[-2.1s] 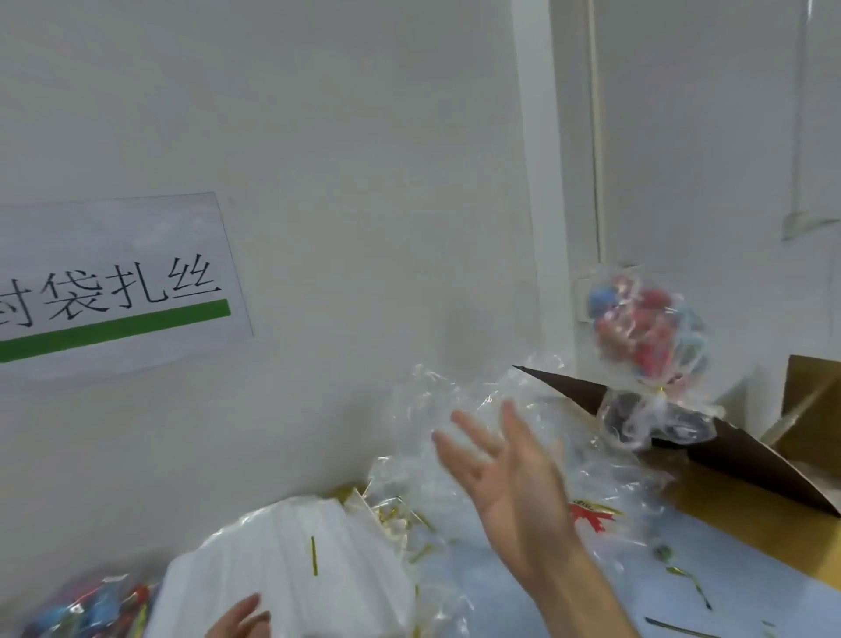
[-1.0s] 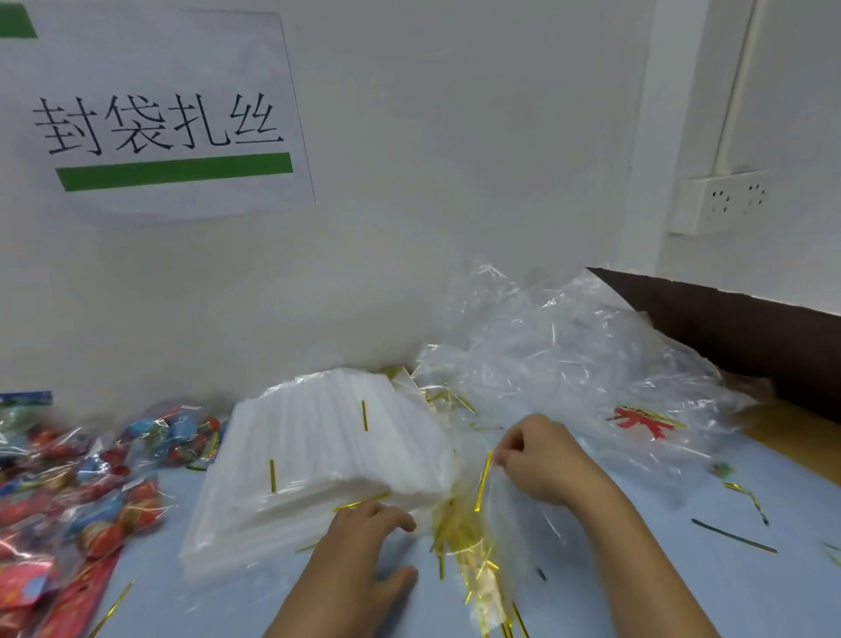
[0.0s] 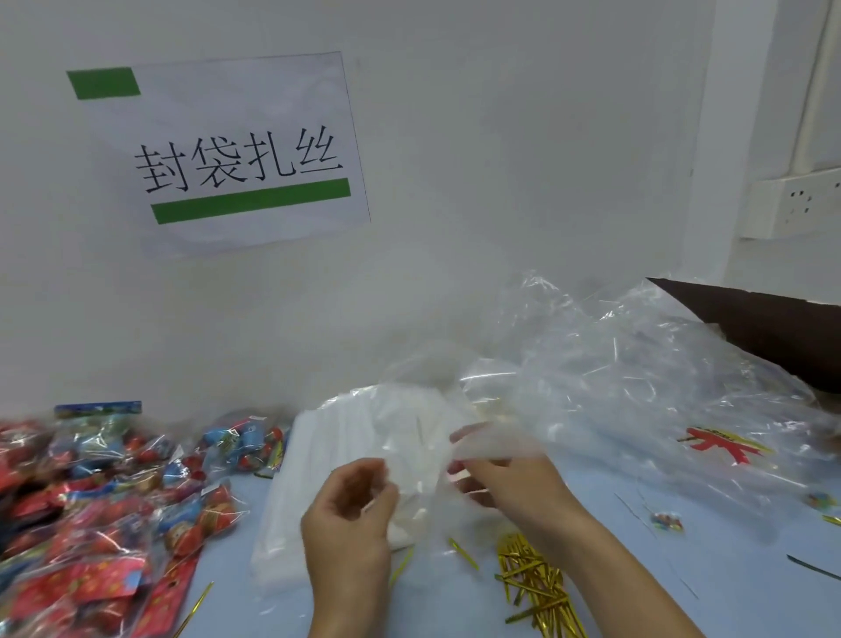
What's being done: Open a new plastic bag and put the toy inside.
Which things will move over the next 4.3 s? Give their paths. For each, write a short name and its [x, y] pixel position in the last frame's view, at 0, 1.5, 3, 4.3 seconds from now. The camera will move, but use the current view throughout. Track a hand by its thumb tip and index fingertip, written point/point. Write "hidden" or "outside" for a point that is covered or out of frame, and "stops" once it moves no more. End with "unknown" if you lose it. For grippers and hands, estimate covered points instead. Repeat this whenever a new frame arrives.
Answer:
clear plastic bag: [440, 441] [420, 492] [429, 503] [408, 494]
left hand: [395, 488]/[390, 466] [318, 476]/[319, 483] [343, 470]/[315, 461] [318, 486]/[328, 476]
right hand: [458, 459]/[448, 448] [505, 444]/[504, 440] [493, 431]/[484, 425] [483, 448]/[462, 429]

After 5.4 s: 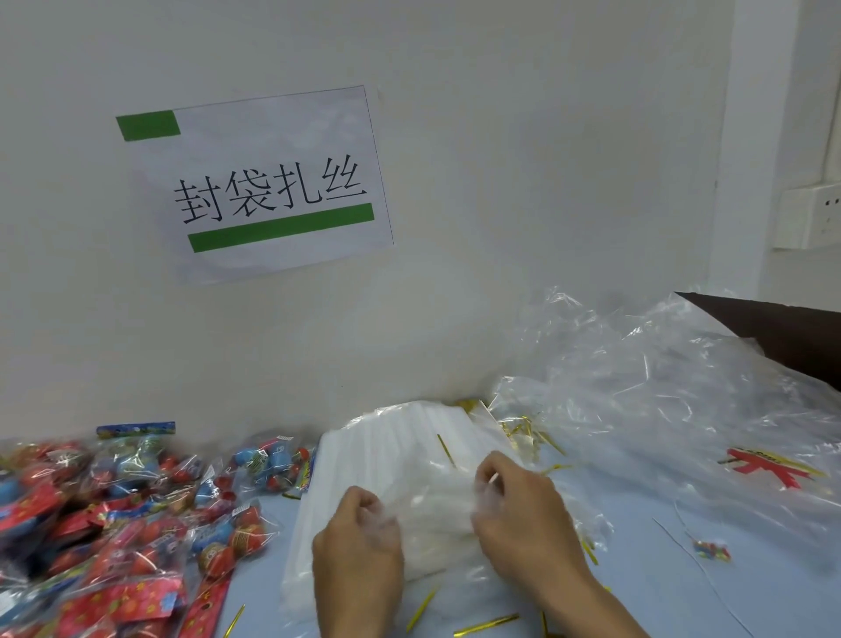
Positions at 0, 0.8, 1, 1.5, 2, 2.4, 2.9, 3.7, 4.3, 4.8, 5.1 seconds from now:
clear plastic bag: [434, 520] [427, 512] [445, 511] [428, 525] [431, 526] [467, 529] [522, 463] [556, 480] stops
toy packet with blue and red eggs: [227, 542] [227, 542] [227, 542] [227, 542] [227, 542] [227, 542] [228, 536] [262, 461] [431, 479] [437, 484] [438, 487]
toy packet with red eggs: [131, 563] [131, 563] [131, 563] [131, 563] [131, 563] [131, 563] [131, 563] [131, 563] [131, 563] [131, 565] [216, 544]
left hand: [385, 519]/[385, 518] [356, 494]/[344, 497] [428, 516]/[364, 447] [368, 512]/[365, 494] [372, 522]/[376, 497] [451, 527]/[424, 473] [261, 562]/[258, 513] [233, 474]/[242, 451] [401, 478]/[401, 475] [212, 568]/[178, 536] [224, 565]/[212, 523]
right hand: [488, 501]/[479, 496] [499, 486]/[484, 482] [509, 477]/[493, 467] [480, 491]/[469, 447] [496, 487]/[488, 454] [500, 479]/[489, 462] [489, 462]/[492, 409] [466, 474]/[444, 458] [435, 486]/[435, 475] [447, 478]/[447, 481] [445, 478]/[446, 487]

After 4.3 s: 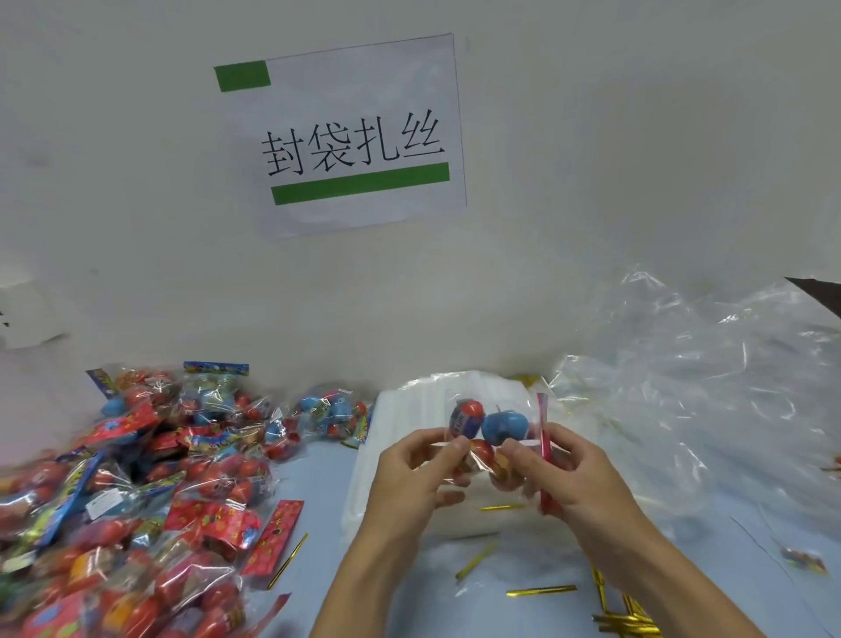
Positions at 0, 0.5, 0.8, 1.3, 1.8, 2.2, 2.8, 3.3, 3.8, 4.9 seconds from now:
toy packet with blue and red eggs: [499, 441] [502, 448] [504, 450] [517, 446] [529, 425] [531, 432] [535, 435] [520, 431] [531, 432] [678, 381]
toy packet with red eggs: [221, 493] [216, 481] [288, 475] [301, 442] [494, 458] [499, 467] [497, 454] [498, 461] [515, 457] [644, 389]
left hand: [465, 438]/[463, 435] [281, 496]/[253, 464] [292, 495]/[282, 457] [305, 449]/[292, 457] [481, 412]/[464, 433] [479, 408]/[464, 434] [494, 415]/[453, 393] [465, 404]/[454, 422] [490, 407]/[470, 401] [587, 473]/[552, 508]
right hand: [505, 447]/[500, 439] [510, 444]/[510, 448] [509, 445]/[509, 453] [517, 442]/[514, 446] [515, 433]/[504, 415] [519, 440]/[519, 420] [494, 449]/[492, 424] [494, 454]/[486, 425] [485, 457]/[479, 432] [637, 371]/[637, 376]

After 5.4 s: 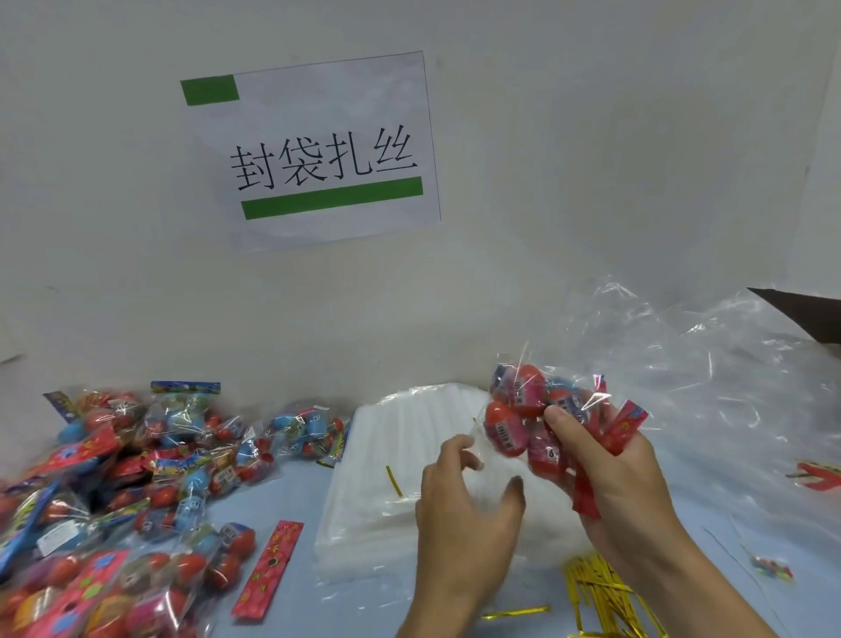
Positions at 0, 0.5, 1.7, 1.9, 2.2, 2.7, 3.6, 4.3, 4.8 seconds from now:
clear plastic bag: [519, 487] [444, 471] [493, 435] [504, 411] [526, 405] [470, 417] [471, 446] [466, 467] [476, 465]
toy packet with blue and red eggs: [572, 405] [538, 411] [555, 436] [566, 434] [585, 429] [512, 437] [500, 444] [482, 461] [494, 460]
toy packet with red eggs: [545, 431] [512, 451] [533, 458] [537, 447] [552, 435] [486, 431] [473, 440] [463, 457] [471, 455]
left hand: [524, 483]/[481, 422] [411, 462]/[396, 448] [504, 468]/[497, 446] [476, 470]/[479, 478] [537, 525]/[542, 536] [469, 423]/[490, 413] [470, 423]/[498, 421] [467, 435]/[501, 444] [475, 424]/[514, 426]
right hand: [549, 416]/[536, 404] [510, 459]/[518, 392] [507, 442]/[533, 451] [526, 431]/[544, 448] [546, 428]/[562, 446] [470, 463]/[488, 414] [460, 469]/[479, 421] [459, 480]/[456, 459] [477, 458]/[480, 454]

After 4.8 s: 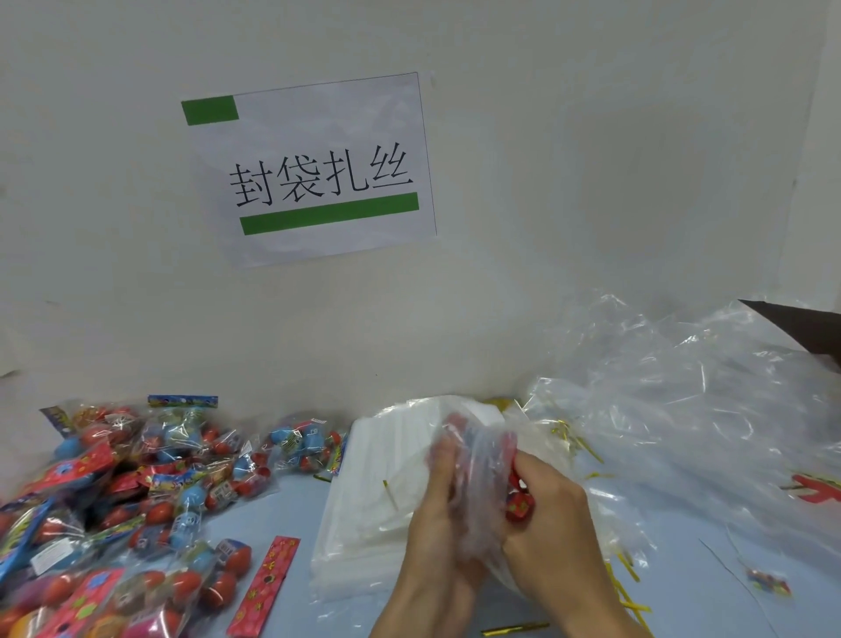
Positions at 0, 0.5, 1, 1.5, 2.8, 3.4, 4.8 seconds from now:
clear plastic bag: [470, 480] [439, 488] [473, 479] [431, 503] [444, 496] [471, 507] [462, 470]
toy packet with blue and red eggs: [489, 474] [452, 477] [483, 461] [436, 481] [463, 512] [478, 523] [445, 479]
toy packet with red eggs: [467, 470] [435, 477] [460, 465] [421, 484] [425, 519] [450, 522] [423, 488]
left hand: [470, 438]/[509, 440] [438, 455]/[443, 437] [473, 448]/[504, 445] [406, 436]/[440, 442] [401, 463]/[417, 459] [425, 473]/[434, 472] [398, 481]/[408, 474]
right hand: [473, 472]/[475, 468] [449, 507]/[439, 448] [481, 461]/[491, 493] [484, 464]/[497, 409] [539, 442]/[503, 447] [481, 484]/[485, 491] [525, 463]/[508, 463]

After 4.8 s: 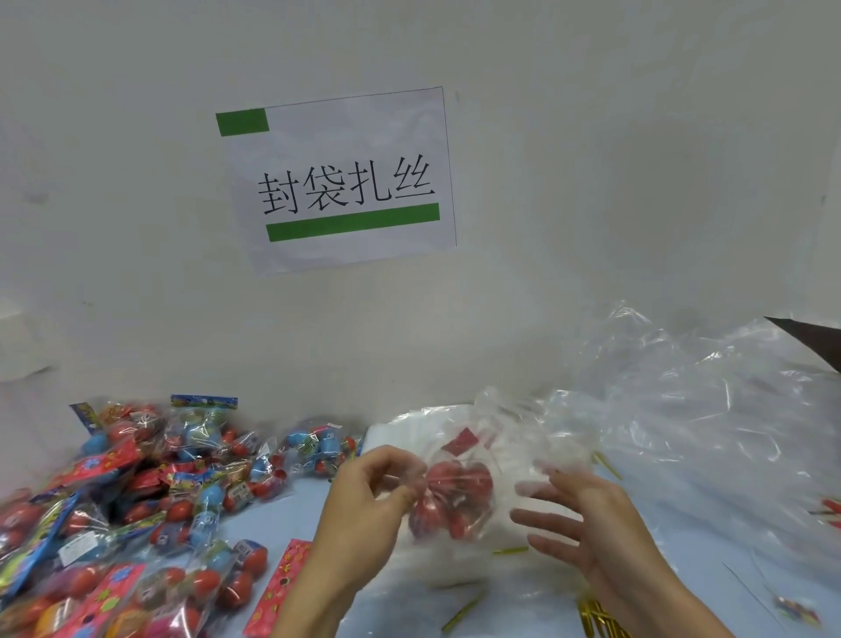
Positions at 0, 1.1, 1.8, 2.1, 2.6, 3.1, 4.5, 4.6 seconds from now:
clear plastic bag: [480, 480] [473, 453] [446, 451] [472, 482] [474, 468] [503, 481] [541, 457] [556, 457]
toy packet with blue and red eggs: [463, 489] [444, 473] [427, 474] [451, 488] [439, 466] [480, 478] [539, 448] [549, 448]
toy packet with red eggs: [440, 497] [427, 486] [407, 482] [433, 495] [424, 482] [461, 495] [513, 468] [523, 465]
left hand: [416, 489]/[426, 482] [488, 492]/[450, 419] [461, 492]/[429, 448] [496, 525]/[466, 462] [472, 501]/[447, 444] [523, 529]/[486, 439] [465, 497]/[444, 451] [468, 500]/[442, 455]
right hand: [544, 476]/[526, 475] [537, 470]/[502, 454] [519, 488]/[498, 497] [482, 524]/[486, 513] [481, 528]/[484, 530] [485, 527]/[492, 493] [517, 495]/[519, 484] [526, 479]/[526, 465]

